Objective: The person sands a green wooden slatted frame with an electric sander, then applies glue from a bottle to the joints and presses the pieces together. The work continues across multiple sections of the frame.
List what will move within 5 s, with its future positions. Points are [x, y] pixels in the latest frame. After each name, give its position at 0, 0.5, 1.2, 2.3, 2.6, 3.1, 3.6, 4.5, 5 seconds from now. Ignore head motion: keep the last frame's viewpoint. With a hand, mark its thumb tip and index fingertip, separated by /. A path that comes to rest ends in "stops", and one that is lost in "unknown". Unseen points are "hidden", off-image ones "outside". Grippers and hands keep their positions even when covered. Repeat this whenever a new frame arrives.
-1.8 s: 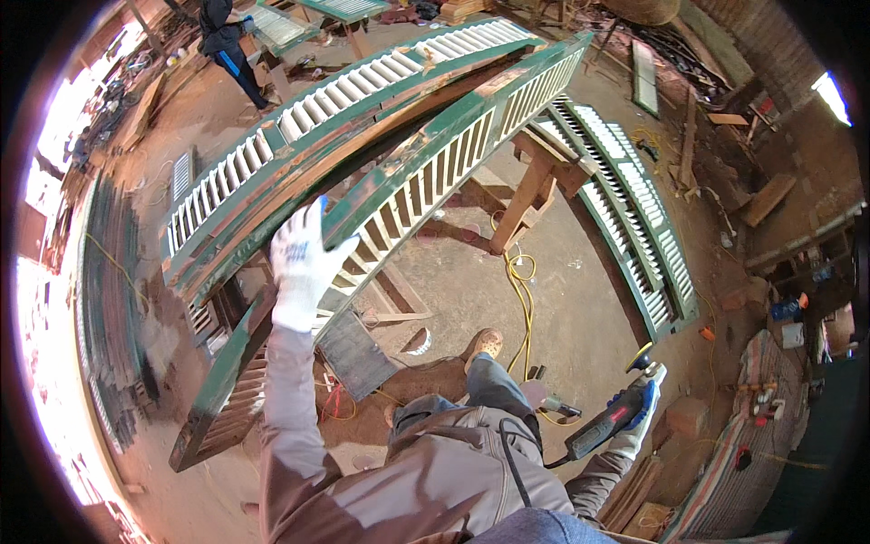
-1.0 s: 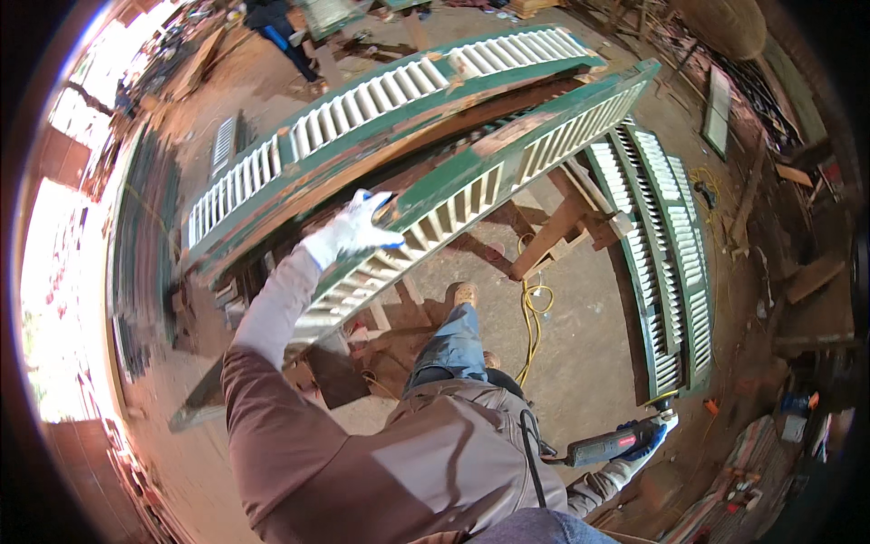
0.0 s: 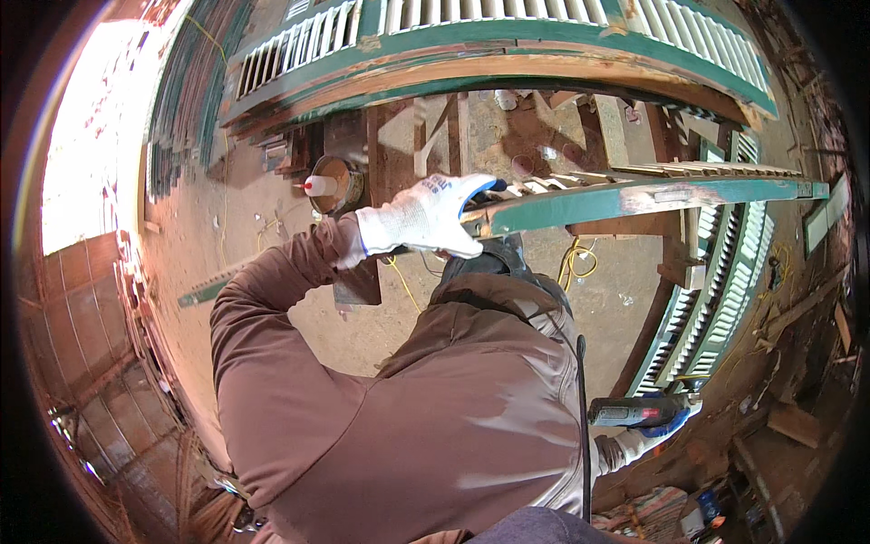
green louvered wooden shutter: [523, 204] [450, 212] [440, 224] stops
electric disc sander: [646, 409] [664, 389] [665, 371] [675, 219] [675, 230] [656, 201] [641, 202] stops
white glue bottle with red nozzle: [321, 186] [321, 186] [321, 186] [321, 186] [325, 189] [264, 144] [350, 227] [373, 228] [378, 222]
left hand: [475, 248]/[494, 184] [444, 222]/[429, 177] [445, 236]/[435, 185] [298, 225]/[288, 179] [326, 208]/[322, 175] [266, 152]/[257, 135] [359, 220]/[357, 175] [365, 220]/[374, 176] [372, 220]/[379, 177]
right hand: [686, 412]/[685, 396] [705, 385]/[714, 368] [711, 363]/[705, 341] [724, 174]/[685, 158] [729, 182]/[684, 167] [695, 148]/[655, 145] [669, 135]/[642, 127] [666, 133]/[642, 125] [662, 132]/[640, 123]

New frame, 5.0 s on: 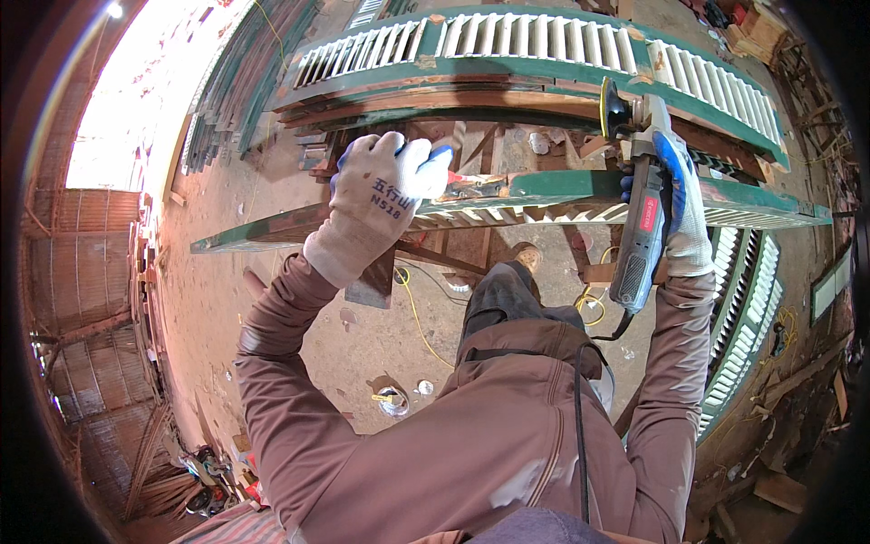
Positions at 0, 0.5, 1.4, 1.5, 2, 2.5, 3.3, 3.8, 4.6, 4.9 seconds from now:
electric disc sander: [644, 204] [644, 205] [648, 202] [662, 216] [713, 307] [707, 254] [643, 202] [648, 199] [636, 193] [640, 194]
white glue bottle with red nozzle: [427, 174] [428, 177] [499, 231] [515, 235] [556, 244] [569, 245] [573, 251] [568, 248] [548, 269] [469, 238]
left hand: [416, 187]/[430, 151] [413, 196]/[425, 148] [517, 255]/[490, 188] [537, 261]/[500, 184] [571, 268]/[560, 214] [588, 262]/[584, 241] [584, 267]/[584, 251] [574, 266]/[574, 248] [553, 292]/[557, 258] [493, 261]/[465, 202]
right hand: [661, 138]/[647, 139] [659, 138]/[647, 139] [665, 144]/[648, 147] [689, 170]/[658, 164] [753, 307]/[721, 268] [677, 275]/[736, 237] [626, 237]/[669, 175] [628, 233]/[675, 168] [622, 230]/[661, 163] [624, 229]/[665, 164]

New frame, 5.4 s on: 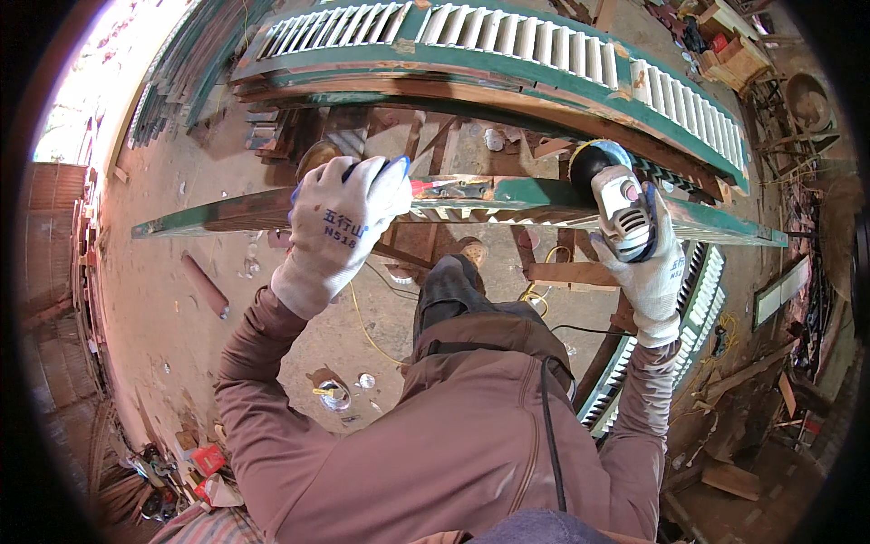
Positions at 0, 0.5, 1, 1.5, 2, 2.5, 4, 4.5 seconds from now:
white glue bottle with red nozzle: [387, 192] [399, 180] [406, 173] [409, 178] [405, 189] [407, 190] [419, 190] [407, 192]
left hand: [388, 204]/[391, 158] [410, 185]/[424, 155] [411, 183]/[430, 153] [410, 191]/[425, 158] [410, 219]/[419, 171] [410, 223]/[420, 170] [422, 220]/[426, 182] [408, 223]/[410, 166]

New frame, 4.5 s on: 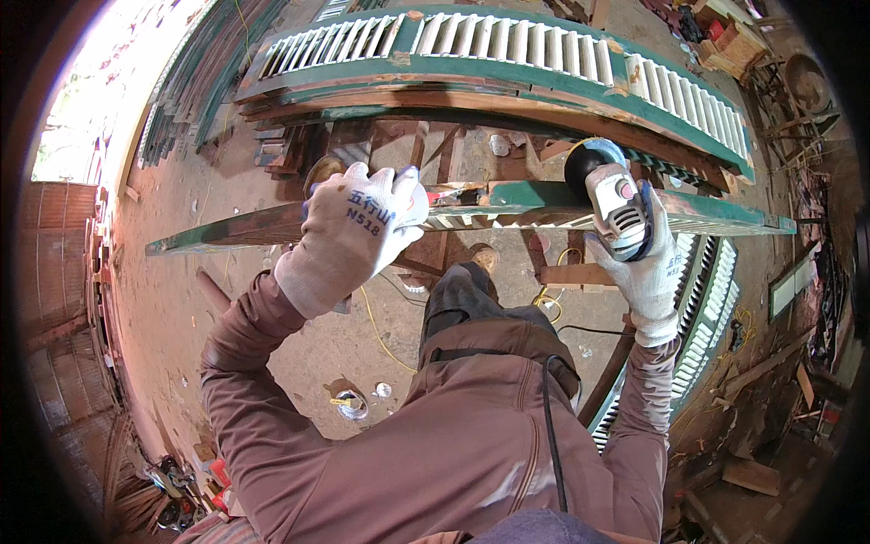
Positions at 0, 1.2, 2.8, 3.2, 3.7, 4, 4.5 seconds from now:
green louvered wooden shutter: [449, 207] [449, 207] [449, 207] [449, 207] [449, 207] [449, 207] [520, 202]
electric disc sander: [614, 205] [624, 207] [627, 238] [617, 221] [601, 199] [601, 196] [664, 371]
white glue bottle with red nozzle: [405, 203] [305, 136] [349, 157] [321, 56] [341, 46] [342, 38] [342, 38]
round tin can of sawdust: [325, 174] [325, 174] [349, 160] [331, 61] [345, 54] stops
left hand: [407, 233]/[405, 178] [309, 135]/[300, 116] [325, 172]/[323, 178] [304, 79]/[302, 84] [330, 73]/[339, 74] [500, 144]/[508, 121] [533, 208]/[547, 142]
right hand: [593, 241]/[642, 182] [601, 240]/[651, 188] [588, 268]/[656, 232] [582, 248]/[649, 212] [569, 237]/[634, 202] [570, 231]/[635, 199] [639, 369]/[675, 389]

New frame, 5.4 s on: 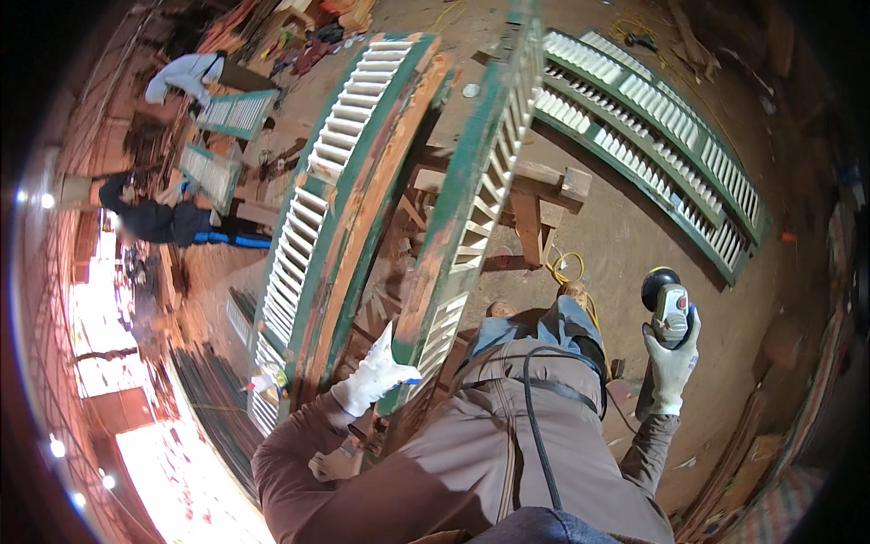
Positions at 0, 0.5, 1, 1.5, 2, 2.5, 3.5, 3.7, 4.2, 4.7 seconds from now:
green louvered wooden shutter: [424, 340] [406, 356] [405, 350] [431, 346] [440, 345] [419, 346] stops
electric disc sander: [669, 310] [621, 324] [619, 322] [653, 334] [610, 302] [568, 309] [632, 317] [587, 321] [357, 360] [326, 317]
left hand: [417, 376]/[395, 318] [414, 308]/[402, 299] [379, 243]/[384, 250] [402, 247]/[404, 258] [409, 261]/[406, 264] [500, 341]/[471, 318] [514, 344]/[486, 327] [514, 343]/[492, 328] [333, 397]/[332, 399] [286, 389]/[293, 386]
right hand: [650, 328]/[690, 304] [647, 305]/[682, 276] [652, 298]/[670, 275] [673, 341]/[696, 316] [646, 318]/[680, 274] [610, 309]/[640, 263] [635, 303]/[654, 263] [614, 295]/[629, 253] [443, 314]/[427, 268] [422, 317]/[412, 270]

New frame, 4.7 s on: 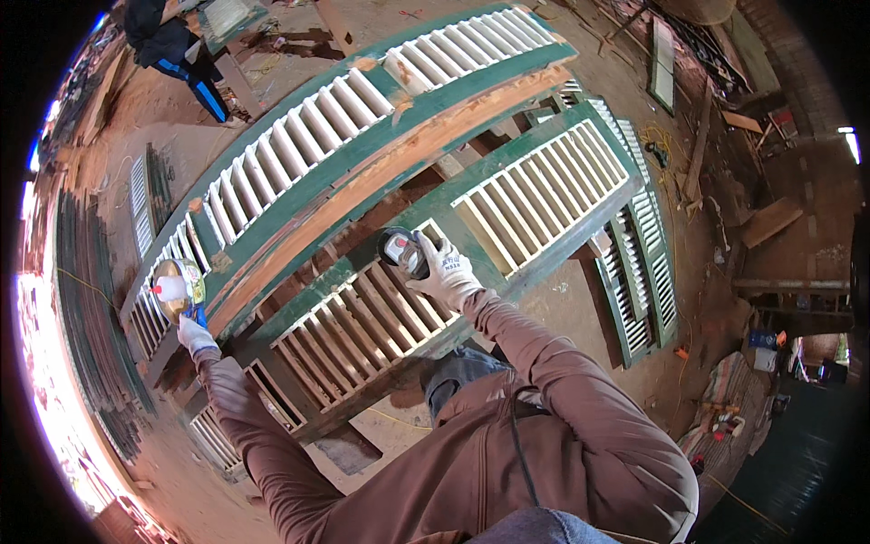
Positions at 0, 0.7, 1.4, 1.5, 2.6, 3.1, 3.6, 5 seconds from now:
electric disc sander: [405, 254] [510, 254] [510, 254] [465, 274] [652, 234] [649, 233] [656, 264] [515, 329]
white glue bottle with red nozzle: [170, 288] [424, 215] [512, 210] [512, 210] [512, 210] [512, 210] [502, 203] [497, 339]
round tin can of sawdust: [178, 291] [435, 223] [506, 216] stops
left hand: [177, 307]/[184, 306] [408, 267]/[391, 252] [467, 266]/[430, 284] [449, 274]/[410, 293] [634, 276]/[613, 246] [635, 249]/[615, 236] [515, 210]/[484, 202] [514, 337]/[485, 330]
right hand: [410, 287]/[421, 232] [493, 277]/[500, 228] [561, 260]/[561, 228] [555, 276]/[549, 244] [639, 207]/[641, 194] [652, 195]/[633, 193] [662, 216]/[649, 215] [529, 311]/[519, 269]

